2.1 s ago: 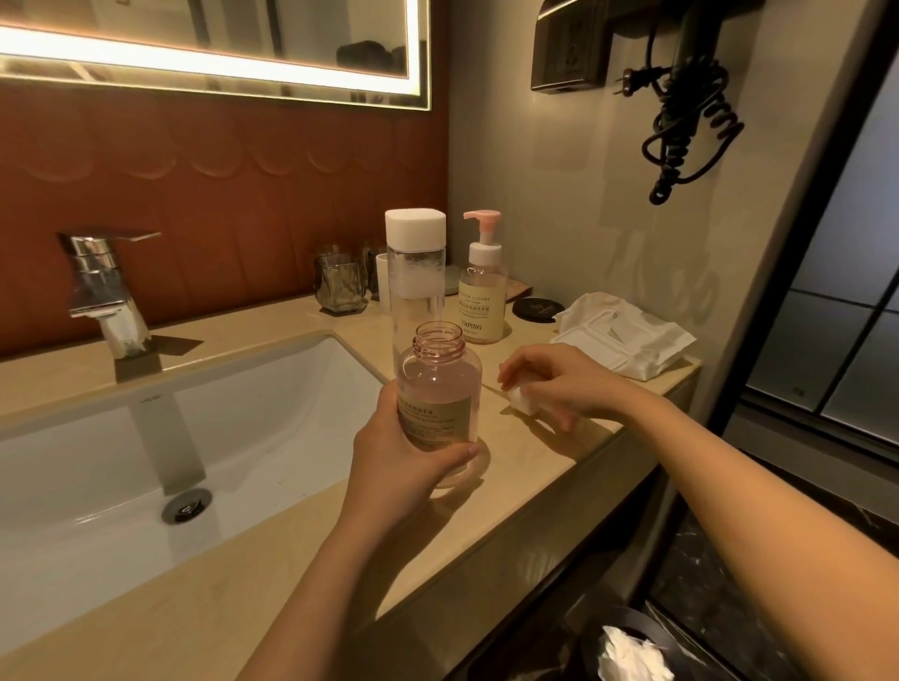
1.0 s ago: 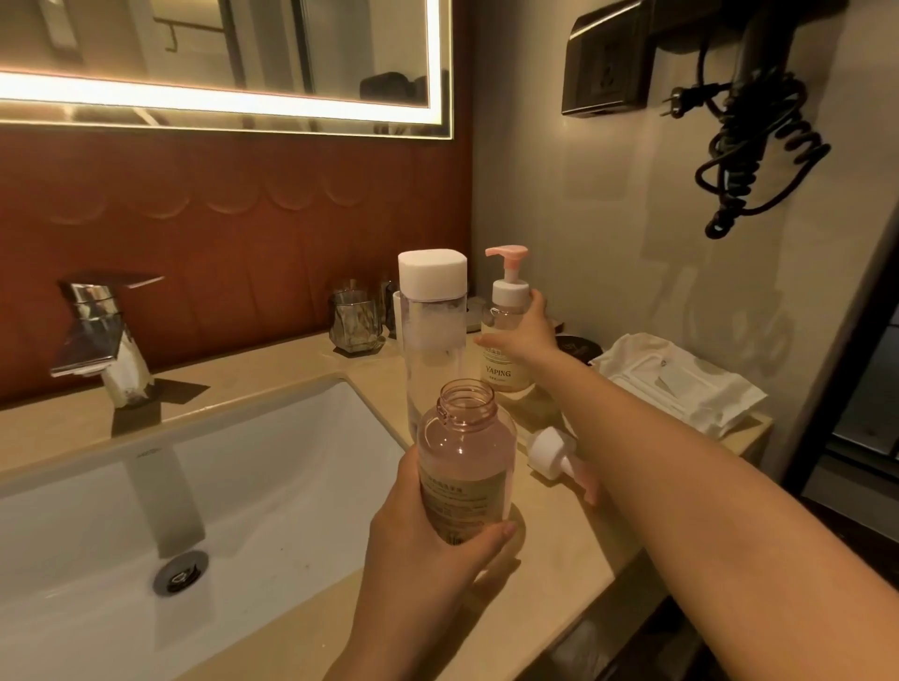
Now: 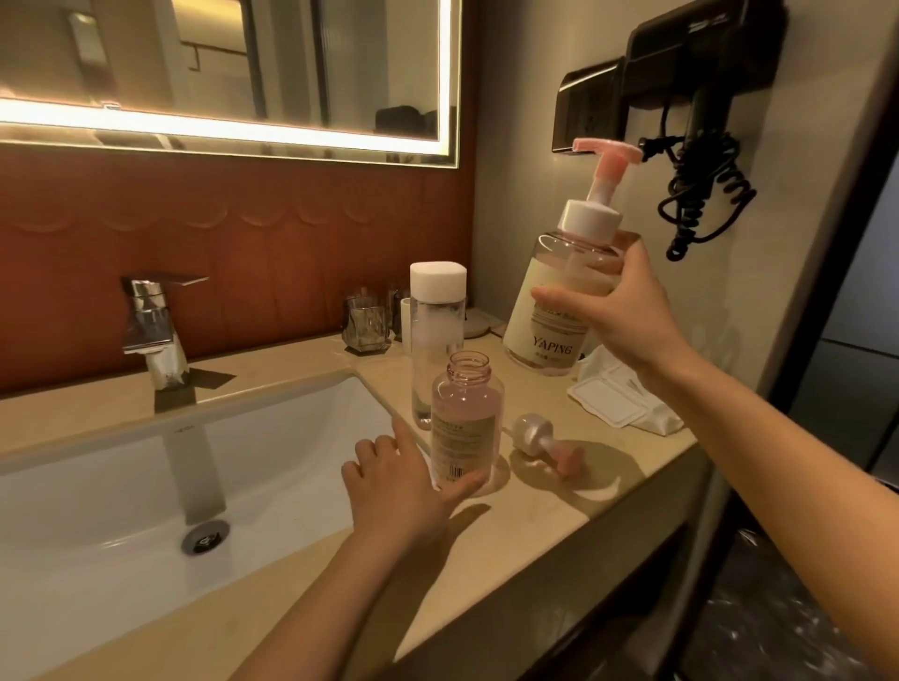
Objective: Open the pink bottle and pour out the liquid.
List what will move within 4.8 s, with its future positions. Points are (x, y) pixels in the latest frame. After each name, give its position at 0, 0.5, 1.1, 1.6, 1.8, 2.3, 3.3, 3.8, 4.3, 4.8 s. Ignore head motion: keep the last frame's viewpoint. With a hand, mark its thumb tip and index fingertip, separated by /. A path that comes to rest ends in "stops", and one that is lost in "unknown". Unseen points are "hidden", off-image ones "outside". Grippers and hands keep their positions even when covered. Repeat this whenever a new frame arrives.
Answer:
pink bottle: (562, 302) (435, 483) (383, 523) (392, 514) (392, 515) (391, 519) (390, 515) stops
pink and white pump head: (598, 192) (446, 371) (364, 424) (356, 426) (355, 427) (353, 429) (360, 422) stops
left hand: (484, 466)/(398, 407) (457, 572)/(386, 412) (435, 553)/(377, 450) (427, 551)/(378, 451) (436, 553)/(386, 447) (426, 559)/(385, 452) (439, 553)/(396, 452) (438, 550)/(390, 456) (442, 548)/(393, 452) (440, 548)/(391, 444)
right hand: (533, 288)/(586, 237) (395, 494)/(452, 385) (358, 483)/(418, 389) (348, 443)/(412, 380) (352, 443)/(399, 389) (350, 448)/(360, 396) (320, 449)/(392, 354) (313, 441)/(397, 340) (334, 437)/(394, 352) (345, 447)/(377, 375)

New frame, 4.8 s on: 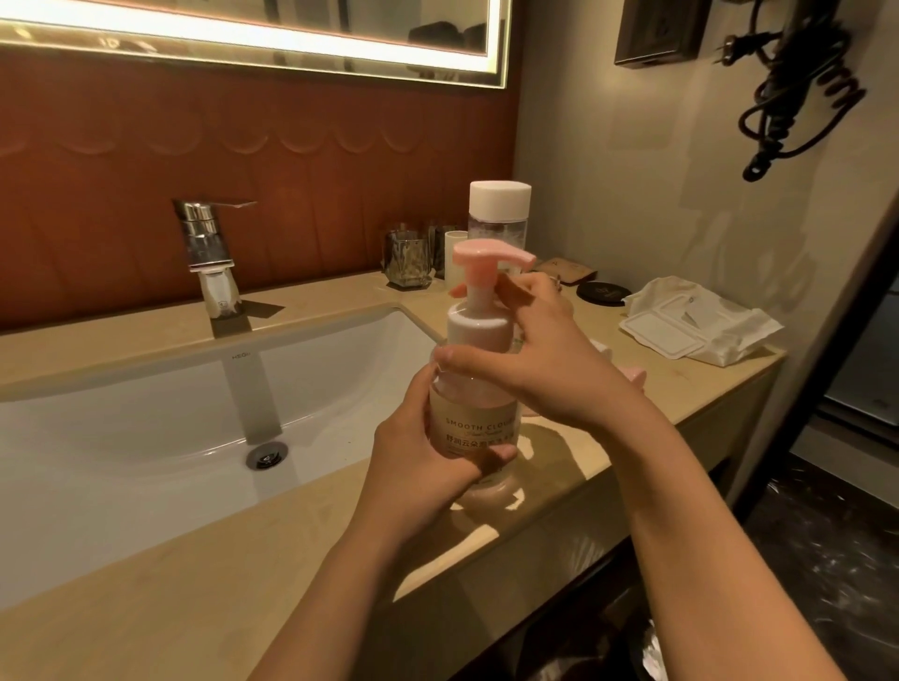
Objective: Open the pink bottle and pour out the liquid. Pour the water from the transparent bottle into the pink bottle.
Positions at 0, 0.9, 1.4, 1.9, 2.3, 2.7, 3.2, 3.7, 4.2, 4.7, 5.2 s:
pink bottle: (475, 414) (473, 410) (473, 405) (474, 404) (481, 401) (486, 399) (483, 399) (484, 398) (481, 388) (474, 389) (475, 395)
pink and white pump head: (482, 295) (491, 265) (560, 187) (668, 228) (767, 259) (667, 311) (632, 345) (641, 341) stops
tall transparent bottle: (500, 239) (500, 239) (500, 239) (500, 239) (500, 239) (500, 239) (500, 239) (500, 239) (500, 239) (488, 224) hidden
white bottle cap: (500, 201) (500, 201) (500, 201) (500, 201) (500, 201) (500, 201) (500, 201) (500, 201) (500, 201) (485, 197) outside
left hand: (520, 451)/(468, 354) (516, 451)/(460, 352) (515, 451)/(456, 346) (520, 451)/(457, 346) (531, 453)/(467, 346) (531, 453)/(474, 351) (529, 454)/(470, 351) (530, 450)/(450, 328) (538, 434)/(432, 320) (521, 430)/(407, 326) (454, 351)/(315, 269)
right hand: (431, 348)/(453, 285) (449, 305)/(474, 259) (515, 222)/(530, 201) (643, 223)/(630, 227) (706, 265)/(737, 243) (633, 323)/(678, 277) (615, 337)/(626, 324) (590, 238)/(605, 228) (467, 232)/(504, 182) (463, 232)/(495, 177) (344, 65)/outside

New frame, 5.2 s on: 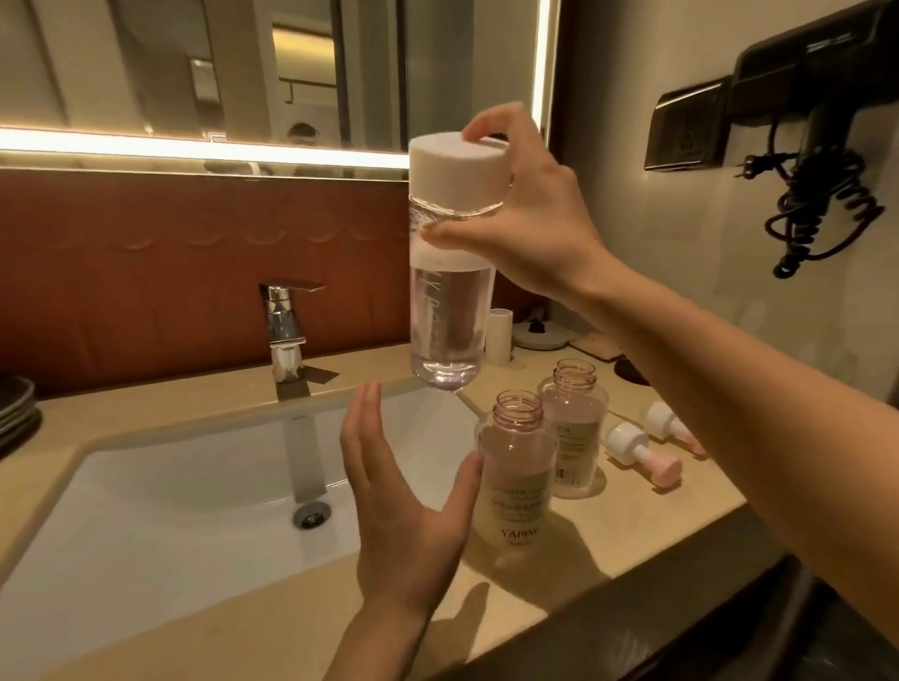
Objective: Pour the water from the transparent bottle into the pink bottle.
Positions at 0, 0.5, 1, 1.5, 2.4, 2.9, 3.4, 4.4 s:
tall transparent bottle: (452, 298) (346, 520) (367, 514) (378, 522) (372, 521) (372, 518) (364, 510) (316, 480)
white bottle cap: (458, 170) (334, 354) (369, 358) (372, 369) (383, 384) (404, 384) (405, 370) (411, 567)
left hand: (498, 443)/(385, 368) (435, 467)/(331, 380) (441, 481)/(357, 394) (450, 498)/(382, 392) (441, 495)/(374, 407) (440, 495)/(370, 401) (436, 496)/(376, 402) (384, 482)/(323, 401)
right hand: (421, 220)/(469, 130) (261, 406)/(334, 294) (302, 344)/(374, 339) (309, 376)/(333, 339) (360, 398)/(304, 318) (336, 376)/(312, 304) (389, 387)/(339, 321) (376, 592)/(393, 540)

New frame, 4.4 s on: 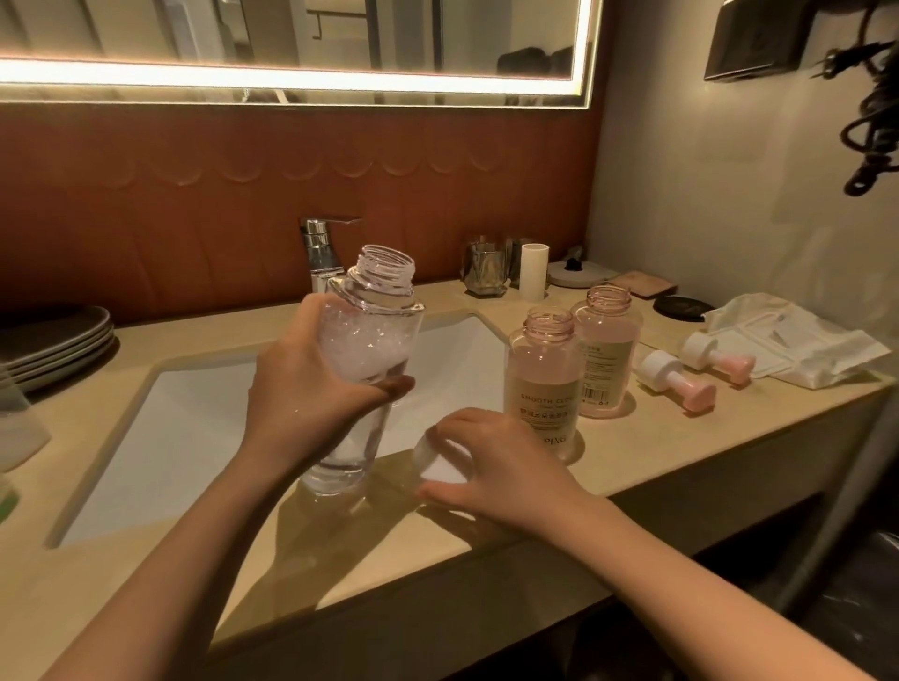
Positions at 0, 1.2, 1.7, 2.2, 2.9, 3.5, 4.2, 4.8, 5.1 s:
tall transparent bottle: (358, 376) (425, 358) (431, 351) (432, 343) (425, 337) (424, 331) (425, 326) stops
left hand: (419, 383)/(361, 309) (475, 369)/(446, 293) (482, 354)/(464, 277) (478, 364)/(466, 276) (465, 375)/(464, 279) (462, 373)/(463, 275) (456, 371)/(462, 273) stops
right hand: (413, 479)/(428, 442) (423, 329)/(463, 334) (434, 314)/(432, 348) (440, 309)/(438, 350) (447, 295)/(432, 341) (453, 291)/(435, 338) (455, 284)/(436, 327) (458, 280)/(445, 321) (461, 278)/(446, 321)

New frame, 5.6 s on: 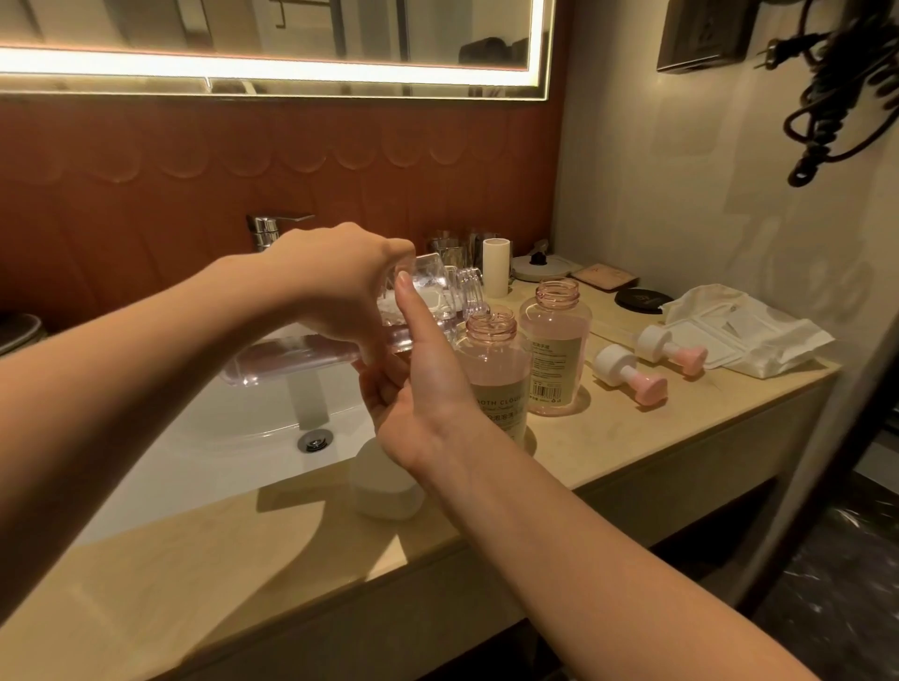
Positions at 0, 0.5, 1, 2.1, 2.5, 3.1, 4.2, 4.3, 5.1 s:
right hand: (392, 278)/(378, 327) (390, 277)/(377, 322) (393, 275)/(375, 320) (397, 273)/(378, 320) (398, 273)/(377, 320) (399, 273)/(379, 320) (401, 268)/(365, 317) stops

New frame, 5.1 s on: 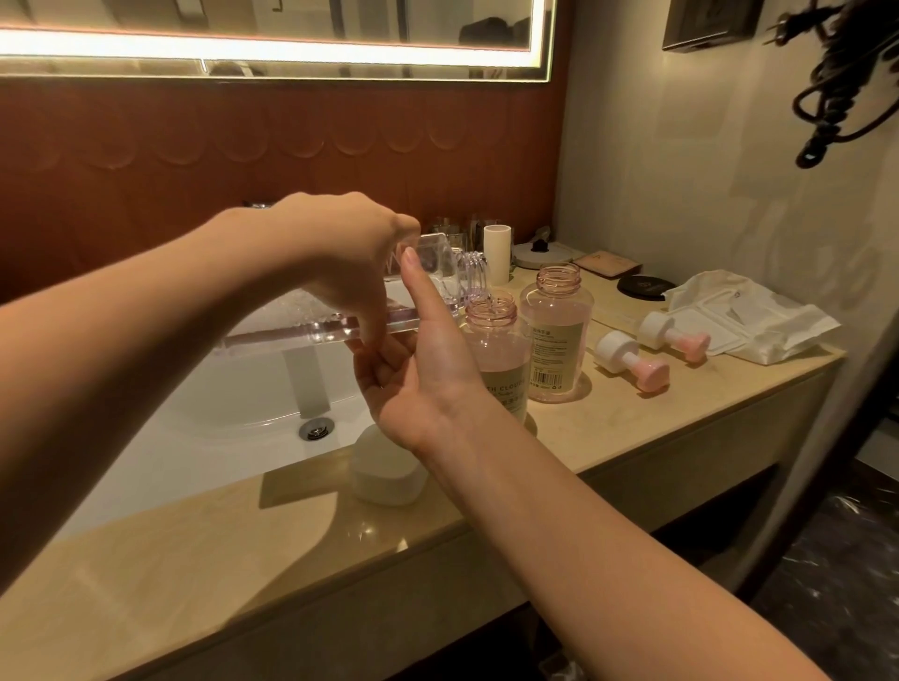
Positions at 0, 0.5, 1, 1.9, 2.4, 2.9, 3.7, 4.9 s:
pink bottle: (494, 368) (494, 368) (494, 368) (494, 368) (489, 375) (546, 391) (632, 343) (644, 323)
tall transparent bottle: (355, 296) (356, 297) (348, 337) (335, 311) (336, 318) (366, 308) (399, 306) (388, 309)
left hand: (385, 352)/(411, 254) (390, 349)/(415, 249) (411, 372)/(407, 270) (404, 330)/(357, 243) (402, 335)/(355, 251) (425, 325)/(382, 241) (458, 326)/(420, 247) (448, 336)/(410, 246)
right hand: (397, 253)/(365, 303) (398, 255)/(360, 306) (368, 292)/(365, 339) (403, 320)/(426, 290) (438, 376)/(525, 306) (496, 396)/(574, 328) (595, 345)/(671, 291) (467, 359)/(529, 229)

